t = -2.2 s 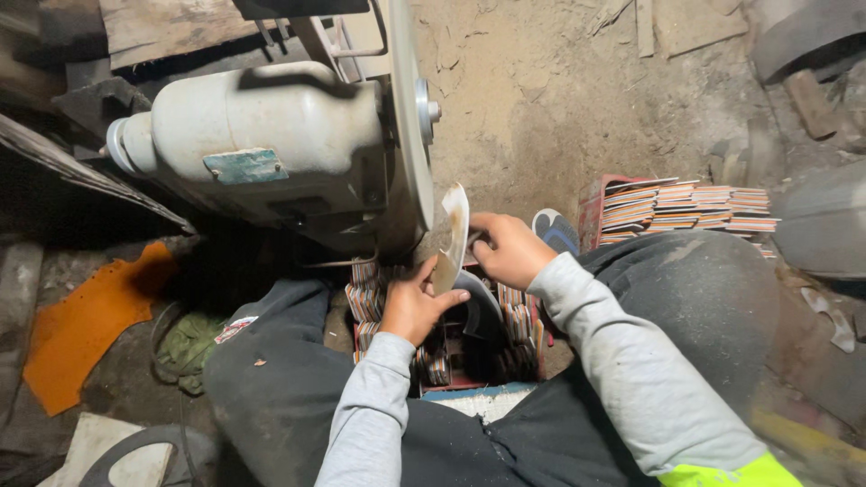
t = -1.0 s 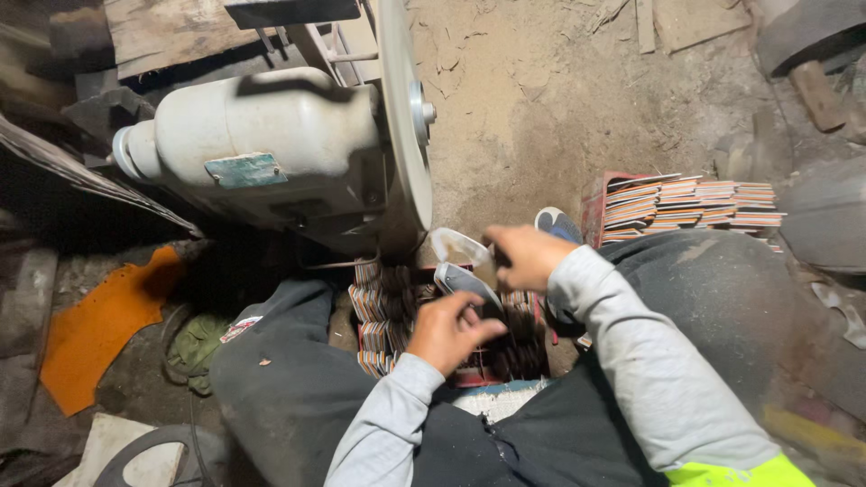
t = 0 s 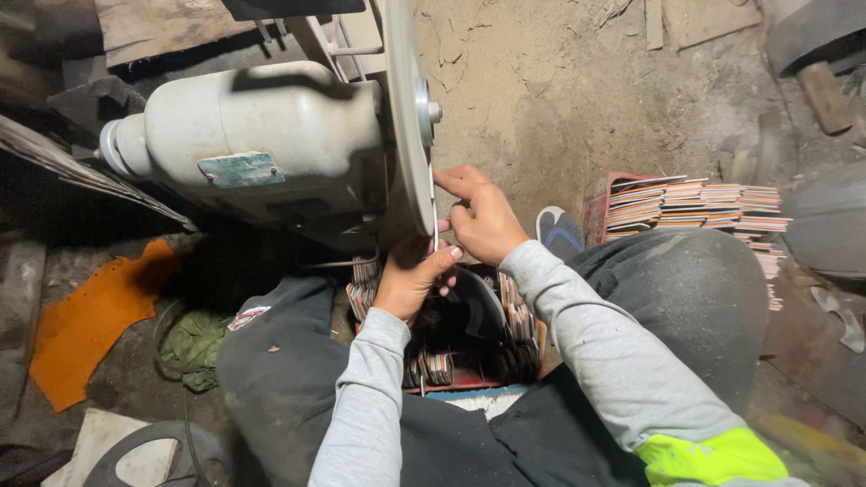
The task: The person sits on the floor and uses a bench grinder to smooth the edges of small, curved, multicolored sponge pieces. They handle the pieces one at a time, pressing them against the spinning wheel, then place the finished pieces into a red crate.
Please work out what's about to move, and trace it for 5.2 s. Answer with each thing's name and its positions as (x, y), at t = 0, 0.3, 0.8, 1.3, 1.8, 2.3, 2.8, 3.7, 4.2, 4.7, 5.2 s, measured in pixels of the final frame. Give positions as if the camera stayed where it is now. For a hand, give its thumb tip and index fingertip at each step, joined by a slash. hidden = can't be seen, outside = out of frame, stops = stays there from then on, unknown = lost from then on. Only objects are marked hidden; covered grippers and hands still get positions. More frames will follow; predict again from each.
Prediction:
stained white curved sponge piece: (433, 210) (433, 216) (445, 238) (434, 211) (447, 236) (437, 237) (439, 265) (433, 219) (455, 269) (474, 238) (471, 234)
left hand: (457, 252)/(450, 228) (454, 275)/(448, 248) (474, 296)/(457, 255) (454, 263)/(448, 241) (474, 294)/(440, 249) (464, 300)/(453, 259) (448, 317)/(412, 285) (458, 277)/(453, 245) (436, 323)/(428, 264) (483, 305)/(457, 271) (475, 295)/(464, 262)
right hand: (463, 209)/(434, 176) (466, 226)/(435, 193) (470, 231)/(448, 211) (457, 218)/(433, 184) (471, 230)/(451, 213) (463, 242)/(438, 213) (484, 270)/(469, 250) (457, 223)/(431, 190) (478, 259)/(461, 232) (481, 254)/(494, 232) (475, 257)/(476, 233)

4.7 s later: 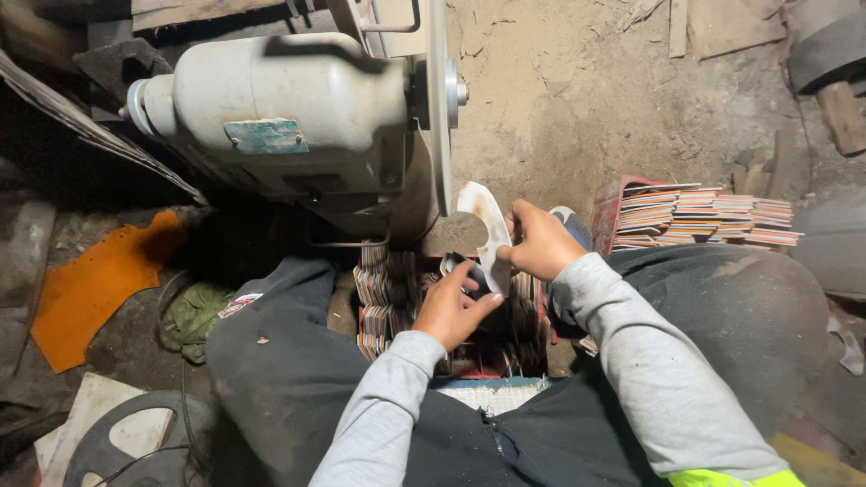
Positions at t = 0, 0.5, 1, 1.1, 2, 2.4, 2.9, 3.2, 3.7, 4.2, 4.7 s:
stained white curved sponge piece: (492, 233) (490, 227) (459, 193) (458, 193) (462, 266) (461, 269) (458, 267) (461, 270) (454, 274) hidden hidden
stack of multicolored curved sponge pieces: (487, 304) (487, 304) (487, 304) (487, 304) (487, 304) (487, 304) (449, 281) (439, 279) (424, 283) (437, 379) (438, 402)
left hand: (497, 301)/(472, 264) (489, 290)/(479, 256) (466, 239)/(472, 224) (467, 237)/(474, 224) (450, 294)/(444, 258) (435, 271)/(417, 242) (441, 283)/(427, 256) (443, 285)/(426, 262) (450, 261)/(396, 241) (444, 296)/(437, 295) (430, 285)/(427, 270)
right hand: (499, 249)/(513, 228) (494, 251)/(496, 227) (479, 203)/(463, 156) (478, 201)/(460, 154) (496, 276)/(477, 240) (489, 271)/(485, 261) (471, 303)/(482, 261) (468, 299)/(487, 271) (461, 298)/(472, 264) (468, 364)/(458, 312) (457, 387)/(459, 367)

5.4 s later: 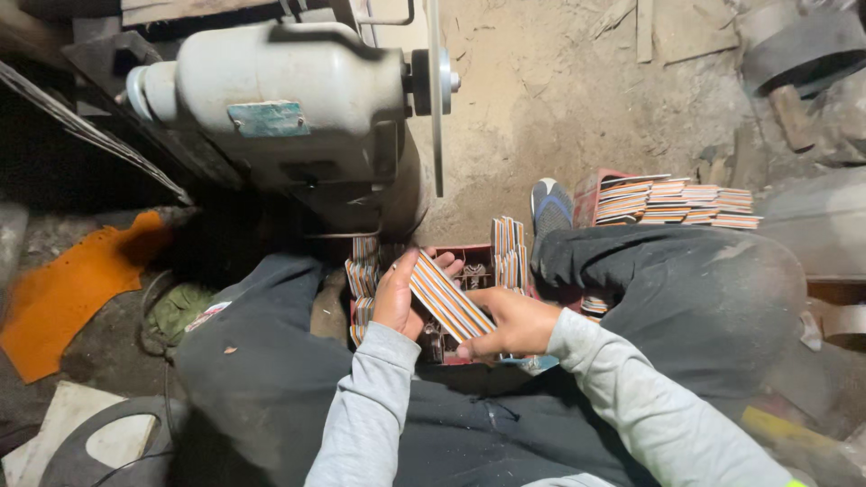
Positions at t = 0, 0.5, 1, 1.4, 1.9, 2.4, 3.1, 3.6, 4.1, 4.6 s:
stack of multicolored curved sponge pieces: (448, 298) (440, 299) (447, 302) (450, 308) (447, 302) (488, 221) (508, 197) (476, 256) (468, 262) (488, 273)
left hand: (413, 245)/(431, 248) (410, 256)/(426, 256) (429, 263)/(433, 266) (434, 263)/(436, 265) (420, 261)/(428, 257) (474, 283)/(470, 282) (482, 328)/(477, 316) (423, 253)/(450, 259) (460, 253)/(454, 237) (476, 283)/(478, 257)
right hand: (463, 357)/(453, 326) (454, 357)/(445, 330) (454, 328)/(446, 312) (455, 326)/(466, 324) (460, 310)/(453, 309) (489, 251)/(491, 251) (501, 232)/(509, 235) (478, 283)/(484, 271) (475, 293)/(478, 280) (487, 252)/(493, 241)

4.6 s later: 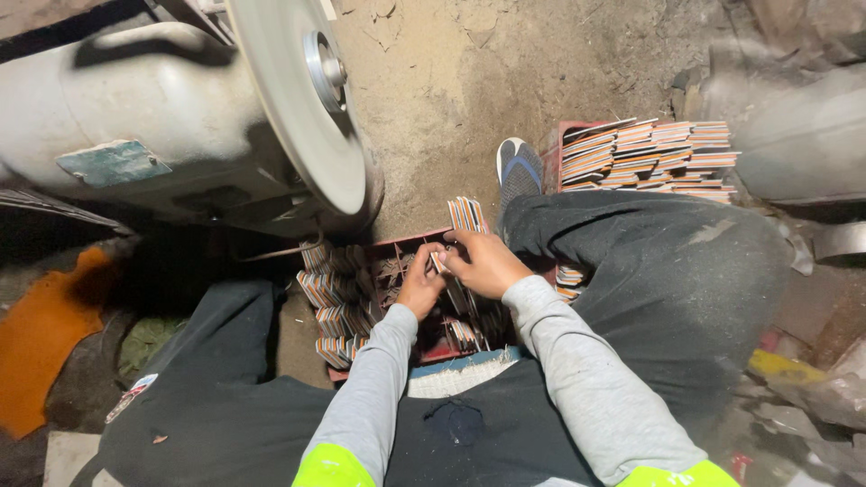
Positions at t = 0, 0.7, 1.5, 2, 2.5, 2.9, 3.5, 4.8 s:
stack of multicolored curved sponge pieces: (448, 277) (461, 296) hidden hidden hidden hidden hidden hidden
left hand: (446, 279)/(444, 251) (456, 305)/(456, 275) (326, 320)/(310, 290) (328, 323)/(317, 306) (336, 323)/(326, 305) (336, 322)/(325, 304) (389, 367)/(374, 350) (348, 316)/(353, 315)
right hand: (442, 256)/(449, 240) (439, 261)/(447, 244) (430, 328)/(424, 287) (404, 373)/(386, 316) (398, 380)/(384, 319) (387, 356)/(387, 320) (384, 378)/(381, 328) (386, 348)/(383, 315)

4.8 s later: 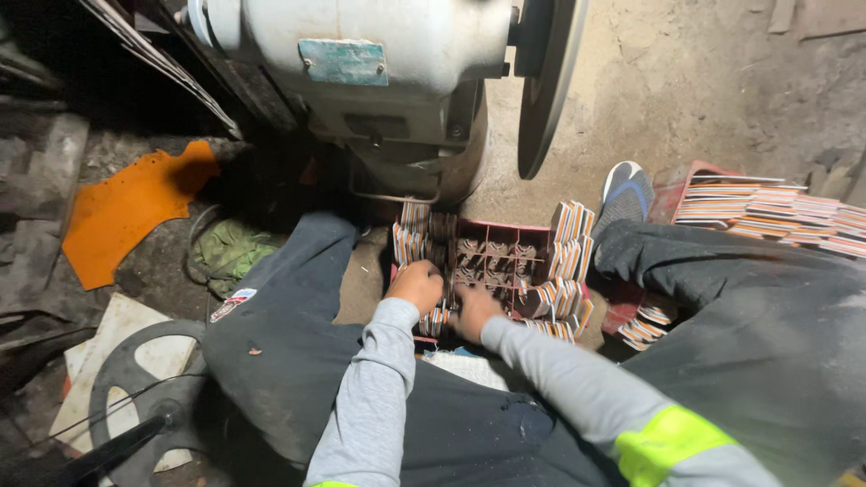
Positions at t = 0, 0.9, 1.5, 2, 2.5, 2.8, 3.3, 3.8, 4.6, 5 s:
stack of multicolored curved sponge pieces: (438, 317) (468, 272) (480, 304) (473, 321) (477, 315) (499, 258) (479, 247) (474, 250) (513, 293) (513, 293)
pale gray curved sponge piece: hidden hidden hidden (495, 321) (496, 311) (507, 257) (485, 245) (481, 248) (552, 203) (531, 175)
left hand: (434, 276)/(435, 276) (473, 263)/(482, 260) (480, 264)/(479, 261) (476, 265)/(485, 259) (483, 255)/(493, 264) (414, 236)/(400, 207) (468, 250)/(451, 223) (465, 242)/(451, 217) (539, 288)/(516, 229) (542, 249)/(535, 226)
right hand: (452, 319)/(457, 287) (481, 344)/(484, 294) (484, 377)/(482, 355) (482, 398)/(487, 363) (476, 384)/(483, 349) (500, 308)/(516, 286) (489, 285)/(495, 261) (480, 290)/(497, 262) (536, 264)/(538, 247) (563, 200)/(566, 157)

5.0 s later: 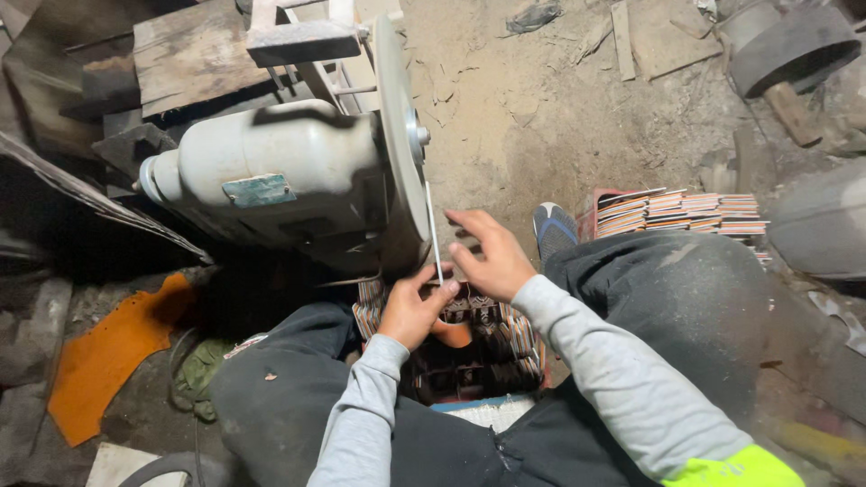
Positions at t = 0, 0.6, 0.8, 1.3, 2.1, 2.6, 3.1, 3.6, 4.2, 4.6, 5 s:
pale gray curved sponge piece: (433, 234) (430, 226) (430, 231) (442, 241) (448, 254) (430, 228) (448, 267) (431, 220) (449, 248) (430, 217) (440, 259)
left hand: (455, 289)/(449, 272) (445, 269)/(446, 259) (447, 279)/(446, 263) (454, 298)/(450, 275) (461, 316)/(453, 293) (445, 278)/(445, 260) (457, 326)/(444, 295) (444, 263)/(445, 253) (460, 310)/(445, 284) (444, 263)/(447, 258) (462, 325)/(453, 300)
right hand: (454, 248)/(449, 216) (448, 237)/(433, 199) (450, 244)/(433, 209) (463, 250)/(445, 224) (468, 258)/(453, 243) (439, 240)/(426, 206) (468, 278)/(451, 268) (446, 231)/(428, 195) (468, 258)/(449, 240) (447, 231)/(425, 196) (465, 293)/(435, 247)

